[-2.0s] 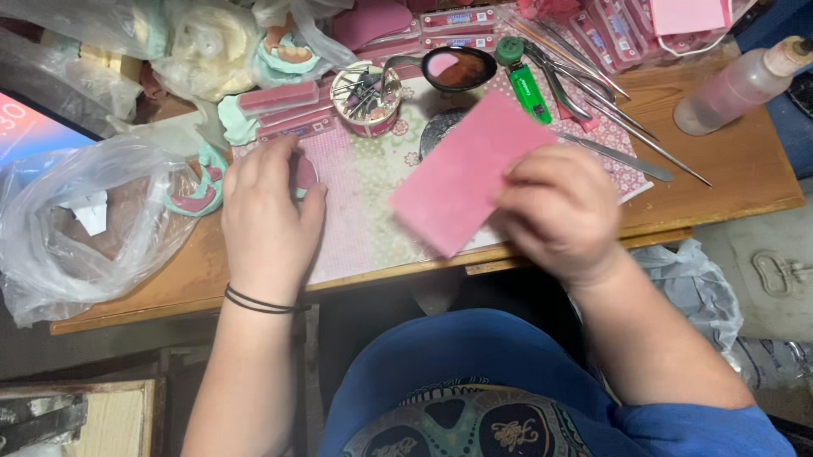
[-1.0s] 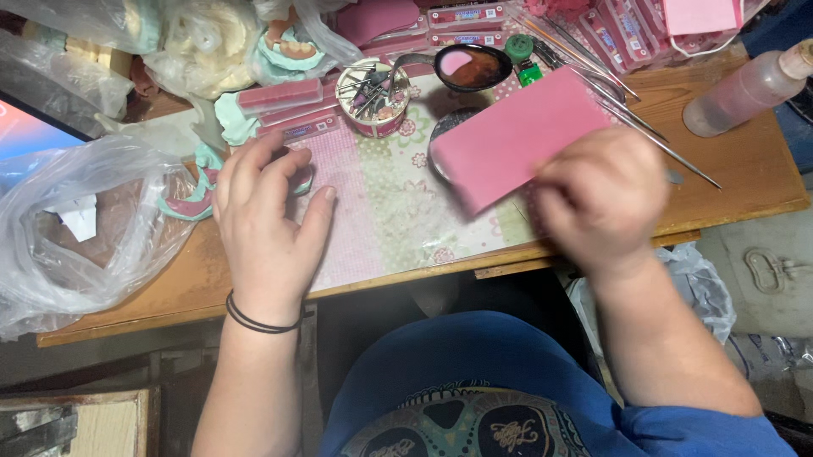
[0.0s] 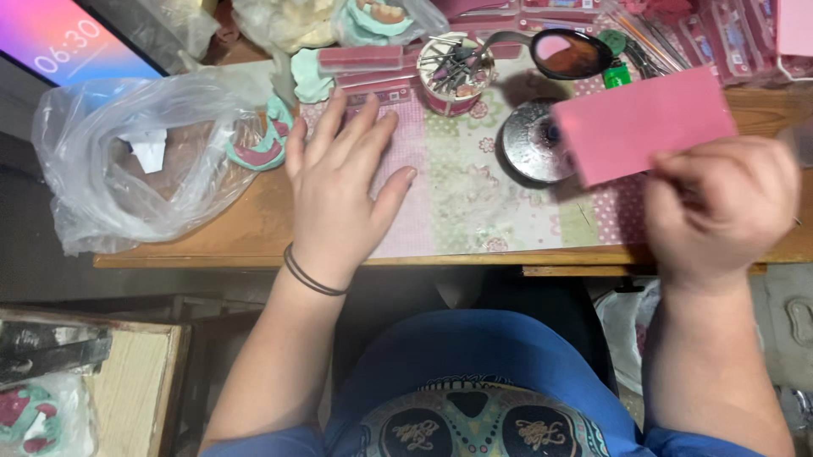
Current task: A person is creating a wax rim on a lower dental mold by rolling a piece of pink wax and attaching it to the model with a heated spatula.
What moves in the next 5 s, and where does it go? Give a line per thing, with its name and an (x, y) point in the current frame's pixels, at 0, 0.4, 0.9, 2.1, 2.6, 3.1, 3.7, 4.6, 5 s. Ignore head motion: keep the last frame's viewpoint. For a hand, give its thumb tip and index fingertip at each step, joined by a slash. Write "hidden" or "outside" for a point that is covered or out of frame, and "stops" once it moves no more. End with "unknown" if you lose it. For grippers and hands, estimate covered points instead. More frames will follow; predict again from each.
pink wax sheet: (644, 126) (523, 185) (508, 192) (490, 212) (462, 207) (430, 235) (433, 241) (458, 239) (471, 236)
left hand: (413, 168)/(394, 119) (399, 162)/(390, 135) (397, 159)/(389, 138) (371, 142)/(371, 128) (418, 194)/(432, 178) (417, 217)/(416, 203) (418, 223)/(410, 222) (433, 224)/(424, 224) (415, 223)/(406, 214)
right hand: (668, 157)/(665, 164) (538, 227)/(548, 226) (521, 237)/(531, 227) (541, 224)/(539, 222) (495, 245)/(545, 181) (447, 214)/(442, 189) (443, 215)/(451, 216) (495, 223)/(501, 220) (548, 218)/(550, 210)

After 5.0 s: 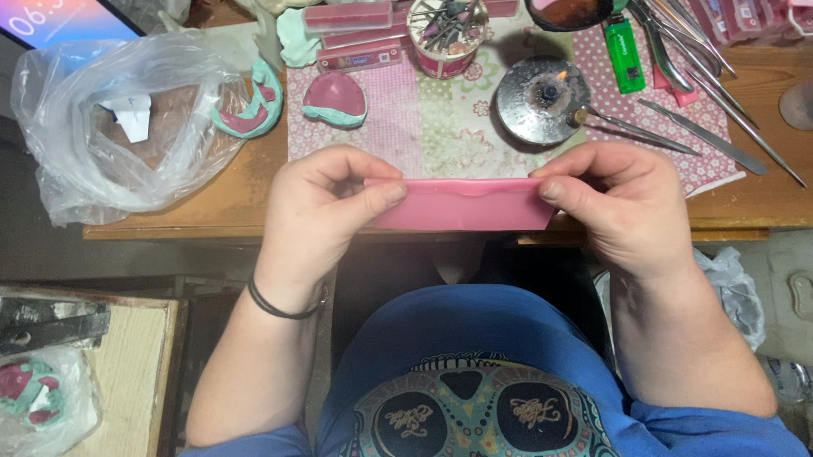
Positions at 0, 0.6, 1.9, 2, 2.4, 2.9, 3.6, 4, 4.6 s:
pink wax sheet: (462, 203) (599, 211) (509, 142) (569, 110) (505, 145) (531, 163) (410, 197) (410, 200) (411, 204)
left hand: (404, 189)/(395, 180) (459, 197)/(441, 128) (392, 149)/(388, 122) (395, 151)/(389, 122) (390, 147)/(384, 121) (372, 145)/(375, 115) (397, 207)/(406, 158) (400, 193)/(401, 169) (400, 198)/(393, 171)
right hand: (541, 184)/(544, 176) (616, 240)/(630, 198) (520, 187)/(513, 181) (564, 151)/(570, 145) (514, 189)/(507, 183) (558, 179)/(563, 176) (414, 170)/(417, 152) (412, 166)/(429, 180) (423, 185)/(433, 174)

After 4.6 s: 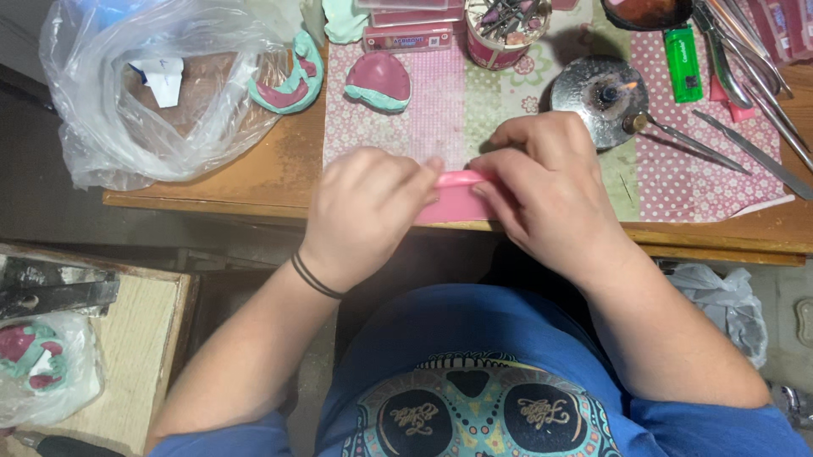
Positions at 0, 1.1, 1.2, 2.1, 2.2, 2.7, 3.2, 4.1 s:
pink wax sheet: (455, 197) (532, 237) (557, 246) (759, 182) (708, 129) (674, 85) (712, 72) (551, 152)
left hand: (443, 189)/(440, 161) (444, 223)/(443, 208) (467, 235)/(468, 206) (536, 256)/(526, 224) (536, 240)/(464, 231) (491, 141)/(487, 120) (454, 114)/(450, 78) (411, 93)/(421, 66)
right hand: (471, 178)/(481, 167) (580, 304)/(590, 200) (546, 281)/(552, 237) (737, 208)/outside (710, 173)/(714, 165) (667, 102)/(667, 114) (708, 76)/(714, 115) (579, 181)/(577, 170)

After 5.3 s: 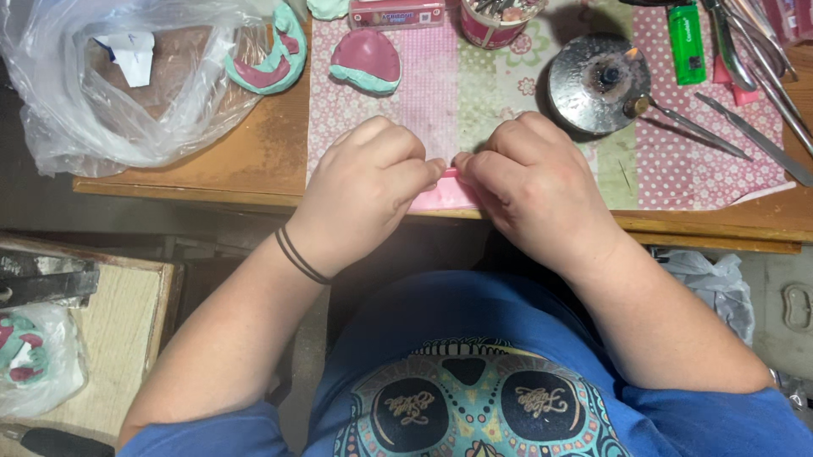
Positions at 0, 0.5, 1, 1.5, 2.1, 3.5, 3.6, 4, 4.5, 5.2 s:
pink wax sheet: (448, 188) (448, 189) (460, 182) (466, 180) (460, 171) (464, 176) (465, 176) (468, 183) (472, 184) (482, 187)
left hand: (433, 171)/(427, 178) (432, 187)/(434, 184) (433, 187)/(436, 175) (450, 178)/(432, 162) (440, 187)/(433, 164) (396, 192)/(401, 141) (399, 191)/(404, 151) (398, 200)/(405, 167) (372, 185)/(385, 162) (408, 198)/(417, 173)
right hand: (458, 161)/(478, 178) (459, 184)/(464, 181) (484, 177)/(476, 155) (498, 170)/(498, 154) (505, 171)/(504, 144) (528, 178)/(526, 148) (528, 176)/(527, 150) (533, 177)/(529, 150) (535, 173)/(531, 147) (536, 188)/(539, 157)

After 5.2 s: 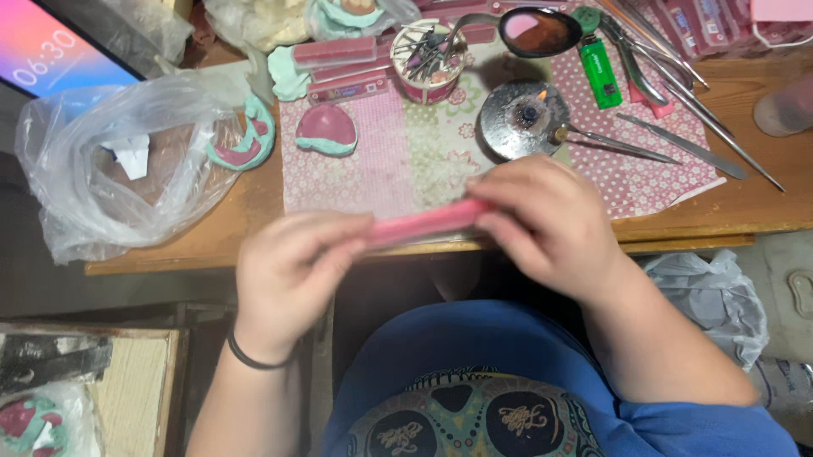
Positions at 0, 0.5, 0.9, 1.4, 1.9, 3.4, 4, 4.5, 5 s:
pink wax sheet: (426, 222) (556, 104) (530, 114) (615, 85) (532, 114) (351, 199) (374, 205) (386, 201) (387, 204)
left hand: (364, 241)/(367, 218) (402, 244)/(420, 229) (416, 244)/(420, 230) (416, 242)/(418, 231) (413, 242)/(415, 233) (303, 211)/(298, 187) (351, 200)/(352, 198) (349, 211)/(353, 194) (345, 200)/(352, 200)
right hand: (473, 217)/(470, 190) (599, 92)/(602, 107) (581, 103)/(574, 116) (666, 89)/(661, 91) (572, 105)/(576, 119) (423, 192)/(385, 180) (385, 195)/(383, 189) (407, 186)/(418, 192) (410, 189)/(425, 198)

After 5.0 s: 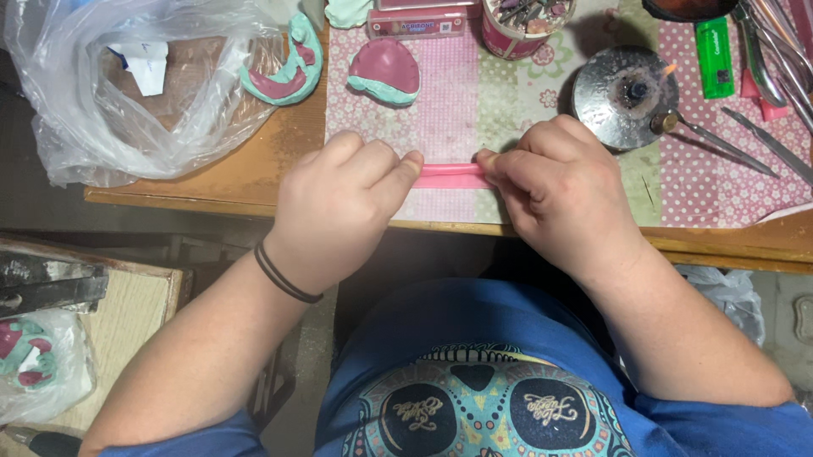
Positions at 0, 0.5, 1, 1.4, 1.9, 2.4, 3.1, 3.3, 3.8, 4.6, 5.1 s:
pink wax sheet: (450, 174) (449, 172) (452, 169) (481, 183) (490, 178) (485, 180) (475, 171) (472, 168) (471, 166) (468, 198) (481, 229)
left hand: (402, 162)/(411, 164) (394, 170)/(414, 158) (446, 179)/(437, 149) (500, 192)/(476, 149) (506, 185)/(457, 186) (506, 199)/(456, 178) (465, 193)/(432, 162) (461, 179)/(433, 166) (428, 168)/(418, 158) (464, 204)/(435, 195) (486, 249)/(441, 235)
right hand: (480, 160)/(493, 173) (480, 161)/(491, 165) (488, 214)/(496, 124) (499, 189)/(492, 161) (509, 187)/(502, 165) (502, 186)/(493, 168) (512, 173)/(511, 159) (510, 172)/(513, 157) (517, 168)/(518, 154) (476, 204)/(476, 170) (470, 242)/(521, 239)

